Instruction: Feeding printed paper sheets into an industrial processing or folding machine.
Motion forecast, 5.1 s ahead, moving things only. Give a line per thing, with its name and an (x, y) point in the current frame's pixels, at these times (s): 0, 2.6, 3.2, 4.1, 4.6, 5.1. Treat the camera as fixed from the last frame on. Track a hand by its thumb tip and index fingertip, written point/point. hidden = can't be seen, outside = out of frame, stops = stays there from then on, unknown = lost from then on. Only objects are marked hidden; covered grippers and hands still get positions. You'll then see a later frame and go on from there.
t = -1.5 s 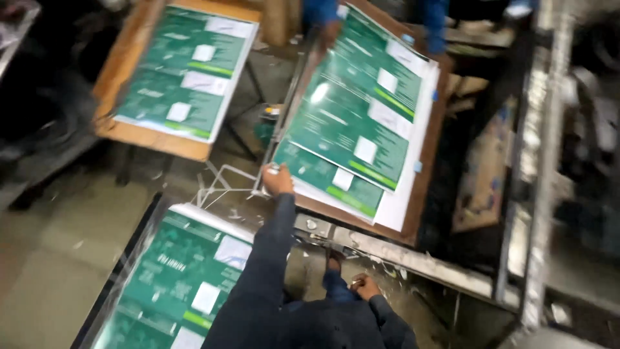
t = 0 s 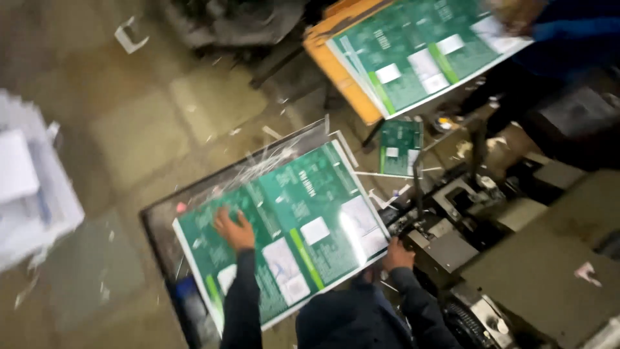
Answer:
green printed sheet: (286, 238) (303, 215) (303, 215) hidden hidden hidden
green printed sheet: (571, 176) (571, 176) (571, 176) (382, 195) (308, 221) (292, 226)
left hand: (240, 211)/(223, 205) (238, 206)/(234, 201) (594, 295)/(593, 300) (292, 168)/(281, 173) unknown
right hand: (387, 251)/(393, 241) (385, 257)/(393, 234) (408, 295)/(414, 295) (428, 257)/(422, 255) (391, 243)/(401, 232) (391, 252)/(394, 237)

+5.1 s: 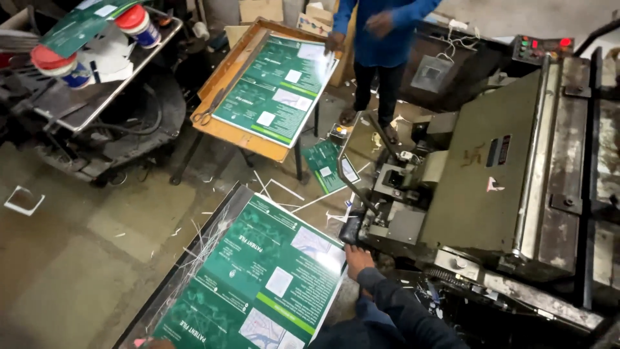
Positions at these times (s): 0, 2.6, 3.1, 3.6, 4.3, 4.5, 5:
green printed sheet: hidden hidden hidden (500, 149) (336, 202) (295, 245) (269, 298)
right hand: (353, 264)/(348, 249) (355, 268)/(350, 251) (353, 293)/(360, 275) (404, 297)/(407, 301) (391, 253)/(384, 254) (376, 234)/(370, 234) (350, 269)/(345, 254)

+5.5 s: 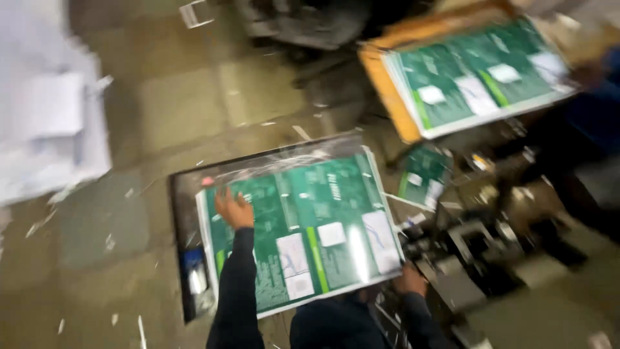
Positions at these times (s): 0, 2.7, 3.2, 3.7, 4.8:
green printed sheet: (300, 233) (326, 212) (326, 212) (326, 212) hidden
green printed sheet: hidden hidden hidden (557, 317) (280, 230)
left hand: (242, 196)/(229, 185) (256, 205)/(256, 197) (567, 344)/(572, 346) (502, 246)/(495, 243) (217, 214)/(200, 215)
right hand: (397, 277)/(406, 262) (380, 286)/(395, 272) (389, 338)/(392, 336) (393, 347)/outside (407, 266)/(418, 251)

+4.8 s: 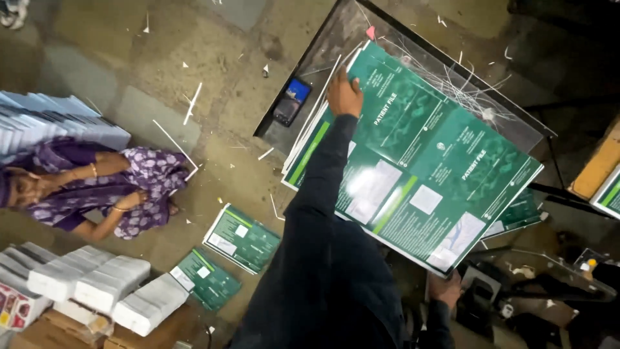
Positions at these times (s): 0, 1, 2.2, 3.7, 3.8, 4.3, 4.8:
green printed sheet: (412, 160) (448, 189) hidden hidden hidden hidden hidden
green printed sheet: hidden hidden (458, 188) (416, 156) (416, 156) (416, 156) hidden
green printed sheet: (610, 194) (610, 194) (610, 194) (610, 194) (610, 194) (466, 286) (366, 196)
left hand: (357, 79)/(343, 65) outside (395, 62)/(387, 66) outside outside (548, 296)/(546, 287) (315, 88)/(304, 89)
right hand: (438, 268)/(459, 268) (384, 273)/(388, 272) (454, 282)/(461, 277) (405, 272)/(414, 271) (389, 280)/(392, 285) (360, 282)/(367, 286) (382, 282)/(379, 274)

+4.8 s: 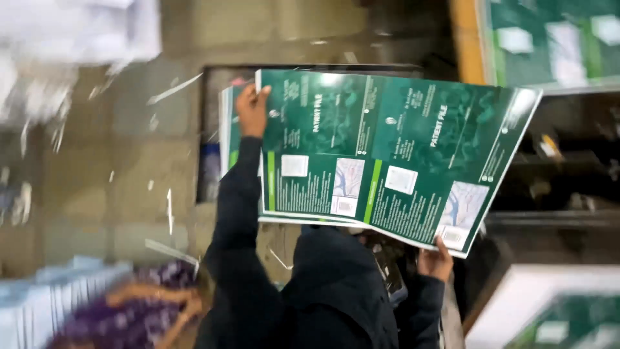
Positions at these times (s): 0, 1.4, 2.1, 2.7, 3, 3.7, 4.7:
green printed sheet: (383, 155) (374, 87) (374, 87) hidden hidden hidden hidden
green printed sheet: (572, 325) hidden outside (397, 92) (384, 92) (373, 82) (464, 86)
green printed sheet: (552, 44) (552, 44) (552, 44) (552, 44) hidden hidden outside
left hand: (268, 89)/(263, 94) (547, 253)/(564, 251) outside (281, 6)/(278, 5) (296, 13)/(277, 6) (373, 54)/(364, 40) outside
right hand: (439, 238)/(437, 230) (451, 222)/(464, 221) (442, 256)/(445, 251) (509, 195)/(520, 187) (483, 191)/(518, 172) (459, 193)/(489, 189) (449, 248)/(452, 245)

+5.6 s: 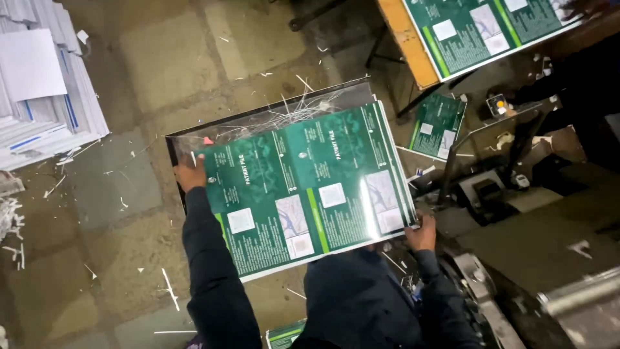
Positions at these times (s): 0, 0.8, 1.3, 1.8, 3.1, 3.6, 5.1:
green printed sheet: (305, 189) (316, 176) (316, 176) (316, 176) hidden hidden hidden
green printed sheet: (489, 29) (489, 29) (489, 29) (491, 186) (300, 188) (317, 190) hidden
green printed sheet: (489, 29) (489, 29) (489, 29) (489, 29) hidden hidden (295, 170)
left hand: (202, 156)/(185, 154) (287, 161)/(279, 150) (606, 296)/(605, 294) (474, 146)/(464, 146) (219, 151)/(200, 144) (465, 231)/(471, 225) unknown
right hand: (405, 223)/(414, 212) (397, 244)/(414, 233) (405, 297)/(410, 296) (419, 285)/(421, 281) (399, 235)/(411, 223) (392, 270)/(400, 267) (385, 228)/(386, 225)

